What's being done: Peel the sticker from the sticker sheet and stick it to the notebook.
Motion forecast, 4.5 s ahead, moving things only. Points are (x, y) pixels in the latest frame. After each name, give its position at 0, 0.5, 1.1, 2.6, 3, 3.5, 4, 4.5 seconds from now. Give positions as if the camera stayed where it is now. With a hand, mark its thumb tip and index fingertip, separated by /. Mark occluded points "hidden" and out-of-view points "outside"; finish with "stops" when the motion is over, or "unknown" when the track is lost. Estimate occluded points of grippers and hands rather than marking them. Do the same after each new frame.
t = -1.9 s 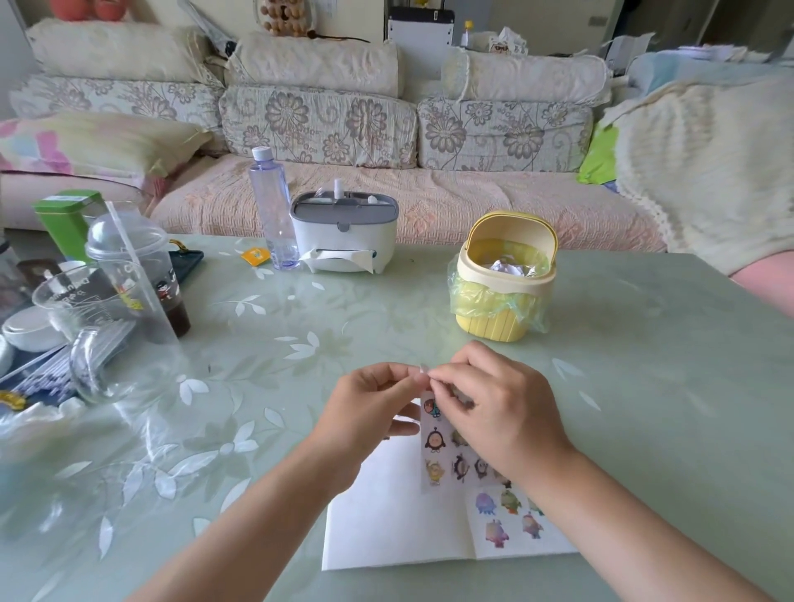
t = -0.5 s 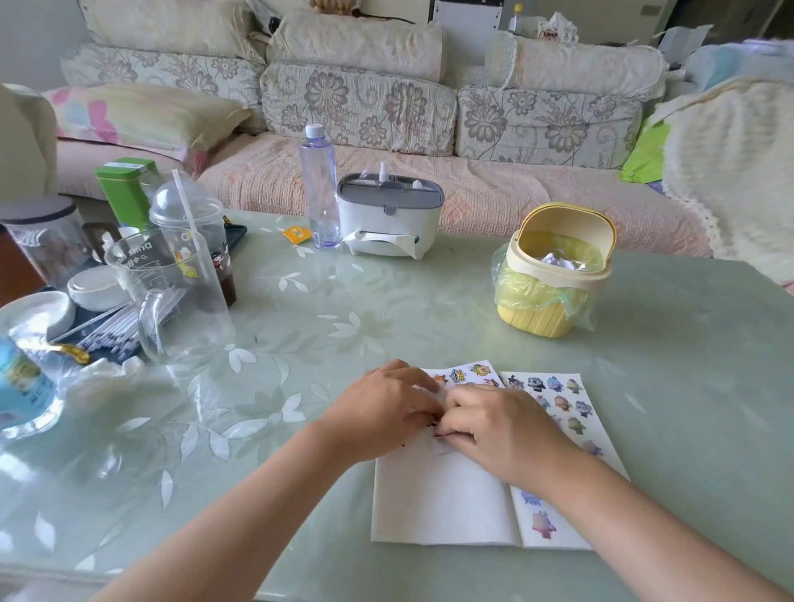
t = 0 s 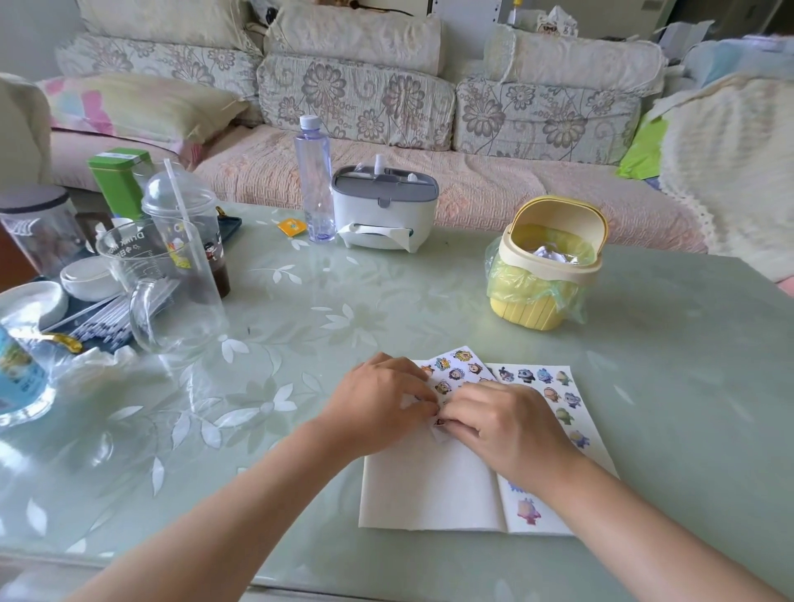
cartoon sticker sheet: (447, 376) (443, 375) (412, 343) stops
black and white cartoon sticker: (440, 421) (440, 396) (440, 367) (433, 361) (437, 352) stops
left hand: (433, 403)/(440, 397) (428, 399)/(431, 389) (439, 367)/(439, 370) (434, 365)/(434, 376) (435, 354)/(435, 364) (433, 348)/(432, 361) (440, 348)/(437, 360) (428, 354)/(431, 367)
right hand: (445, 415)/(447, 422) (469, 405)/(474, 416) (447, 372)/(442, 365) (440, 351)/(438, 362) (443, 351)/(440, 357) (440, 346)/(436, 350) (446, 347)/(440, 359) (445, 347)/(440, 358)

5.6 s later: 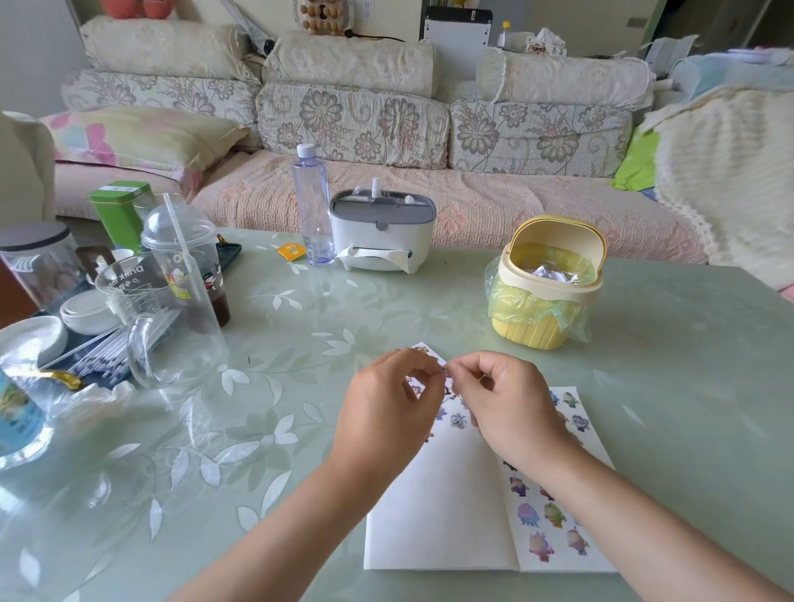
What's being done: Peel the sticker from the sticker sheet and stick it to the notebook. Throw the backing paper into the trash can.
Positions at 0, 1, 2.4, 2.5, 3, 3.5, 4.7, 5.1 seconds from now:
black and white cartoon sticker: (445, 371) (449, 370) (512, 362) (515, 356) (491, 324) (482, 338) (437, 388) (422, 436)
small white backing paper: hidden hidden hidden (531, 355) (554, 249) hidden hidden hidden
left hand: (435, 374)/(443, 379) (441, 372)/(447, 389) (514, 361)/(513, 374) (510, 353)/(516, 365) (482, 324)/(488, 333) (468, 340)/(473, 345) (424, 390)/(424, 407) (395, 422)/(407, 411)
right hand: (452, 362)/(447, 384) (455, 362)/(445, 374) (523, 358)/(518, 363) (539, 349)/(532, 354) (552, 250)/(549, 243) (498, 315)/(493, 352) (441, 381)/(442, 389) (423, 431)/(432, 444)

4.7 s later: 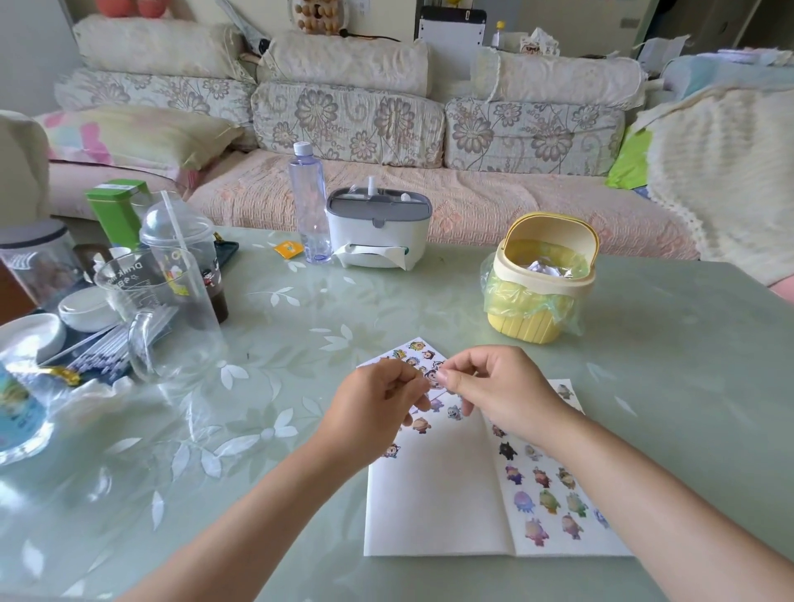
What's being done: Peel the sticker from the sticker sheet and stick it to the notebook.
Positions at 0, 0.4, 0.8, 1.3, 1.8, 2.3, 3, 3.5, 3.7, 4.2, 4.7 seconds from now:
black and white cartoon sticker: (434, 380) (420, 427) (417, 451) stops
left hand: (421, 381)/(422, 398) (394, 414)/(405, 403) (394, 432)/(413, 411) (409, 454)/(409, 416) (407, 489)/(420, 453) (399, 499)/(413, 467) (423, 499)/(418, 443) (408, 496)/(414, 455) (409, 489)/(415, 461) (395, 410)/(398, 382) (394, 385)/(400, 372)
right hand: (438, 372)/(439, 380) (421, 422)/(430, 434) (409, 444)/(417, 451) (408, 449)/(420, 422) (448, 498)/(430, 479) (431, 491)/(412, 450) (431, 503)/(419, 460) (424, 493)/(411, 445) (434, 495)/(423, 469) (424, 407)/(418, 367) (438, 382)/(426, 378)

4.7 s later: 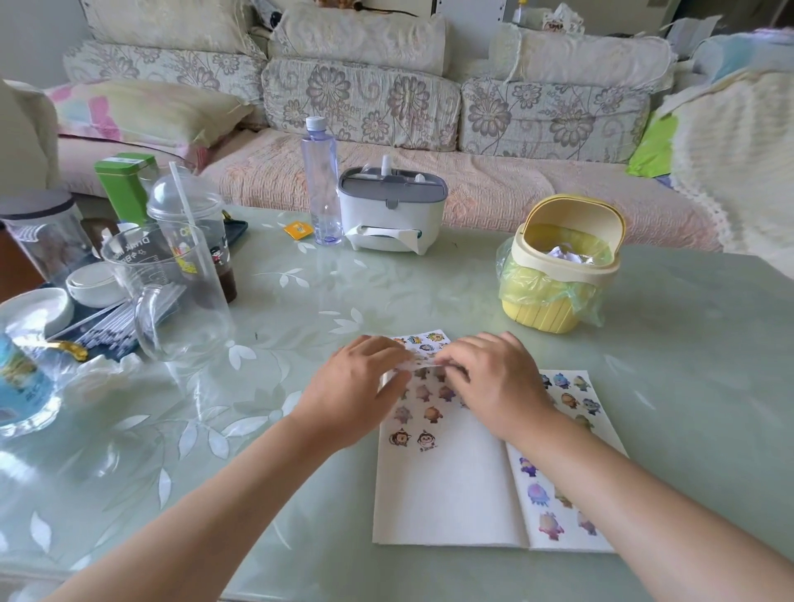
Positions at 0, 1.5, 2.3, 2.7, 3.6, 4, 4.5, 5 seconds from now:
cartoon sticker sheet: (422, 351) (427, 342) (424, 345) (431, 349) (451, 371) (435, 375) (419, 379) (418, 380)
left hand: (406, 371)/(412, 358) (422, 351)/(433, 369) (428, 351)/(440, 367) (421, 345)/(433, 367) (427, 356)/(434, 363) (408, 352)/(415, 362) (406, 410)/(430, 395) (413, 408)/(437, 383)
right hand: (451, 369)/(439, 365) (432, 357)/(434, 358) (445, 353)/(441, 364) (443, 347)/(436, 351) (455, 336)/(463, 348) (442, 353)/(450, 356) (433, 407)/(426, 398) (435, 404)/(434, 414)

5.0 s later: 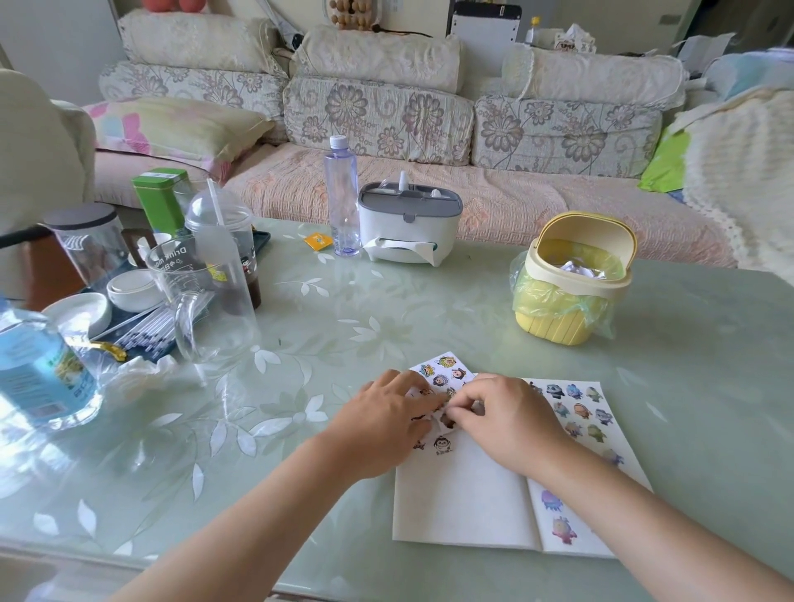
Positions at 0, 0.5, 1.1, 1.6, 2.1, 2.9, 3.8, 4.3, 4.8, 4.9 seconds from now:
blue and red cartoon sticker: hidden (448, 424) (472, 382) (487, 381) (497, 379) (523, 350) (507, 373) (509, 369) (515, 368) (517, 367)
left hand: (430, 414)/(453, 390) (425, 406)/(434, 379) (464, 384)/(470, 398) (475, 382)/(482, 390) (488, 376)/(497, 388) (513, 345)/(519, 357) (498, 370)/(501, 387) (498, 368)/(501, 383) (506, 367)/(509, 381) (508, 366)/(509, 380)
right hand: (452, 410)/(450, 419) (455, 419)/(447, 423) (486, 385)/(472, 364) (489, 388)/(489, 402) (499, 378)/(500, 382) (522, 356)/(520, 358) (516, 374)/(506, 390) (516, 367)/(512, 384) (521, 369)/(518, 394) (521, 369)/(521, 396)

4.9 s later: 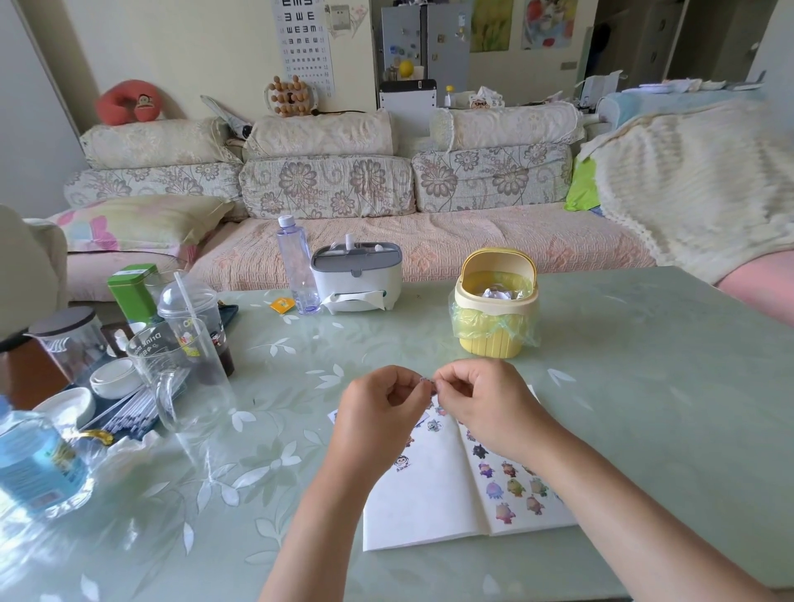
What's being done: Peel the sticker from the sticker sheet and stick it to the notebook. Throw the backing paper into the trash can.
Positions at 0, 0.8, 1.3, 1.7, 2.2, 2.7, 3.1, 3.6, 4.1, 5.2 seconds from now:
blue and red cartoon sticker: (433, 382) (432, 373) (432, 379) (437, 375) (461, 375) (455, 342) (425, 362) (413, 373) (427, 383) (424, 443)
small white backing paper: hidden hidden hidden hidden hidden (493, 327) (487, 286) hidden hidden hidden
left hand: (426, 383)/(427, 394) (431, 382)/(434, 399) (426, 383)/(433, 395) (431, 377)/(436, 391) (458, 375)/(458, 385) (452, 341)/(455, 352) (420, 361)/(423, 372) (410, 378)/(411, 385) (403, 373)/(417, 389) (409, 457)/(413, 430)
right hand: (438, 383)/(439, 405) (444, 375)/(437, 389) (437, 376)/(433, 388) (442, 368)/(436, 381) (461, 372)/(459, 374) (499, 326)/(495, 334) (492, 282)/(484, 277) (424, 386)/(420, 363) (435, 382)/(431, 392) (424, 435)/(439, 443)

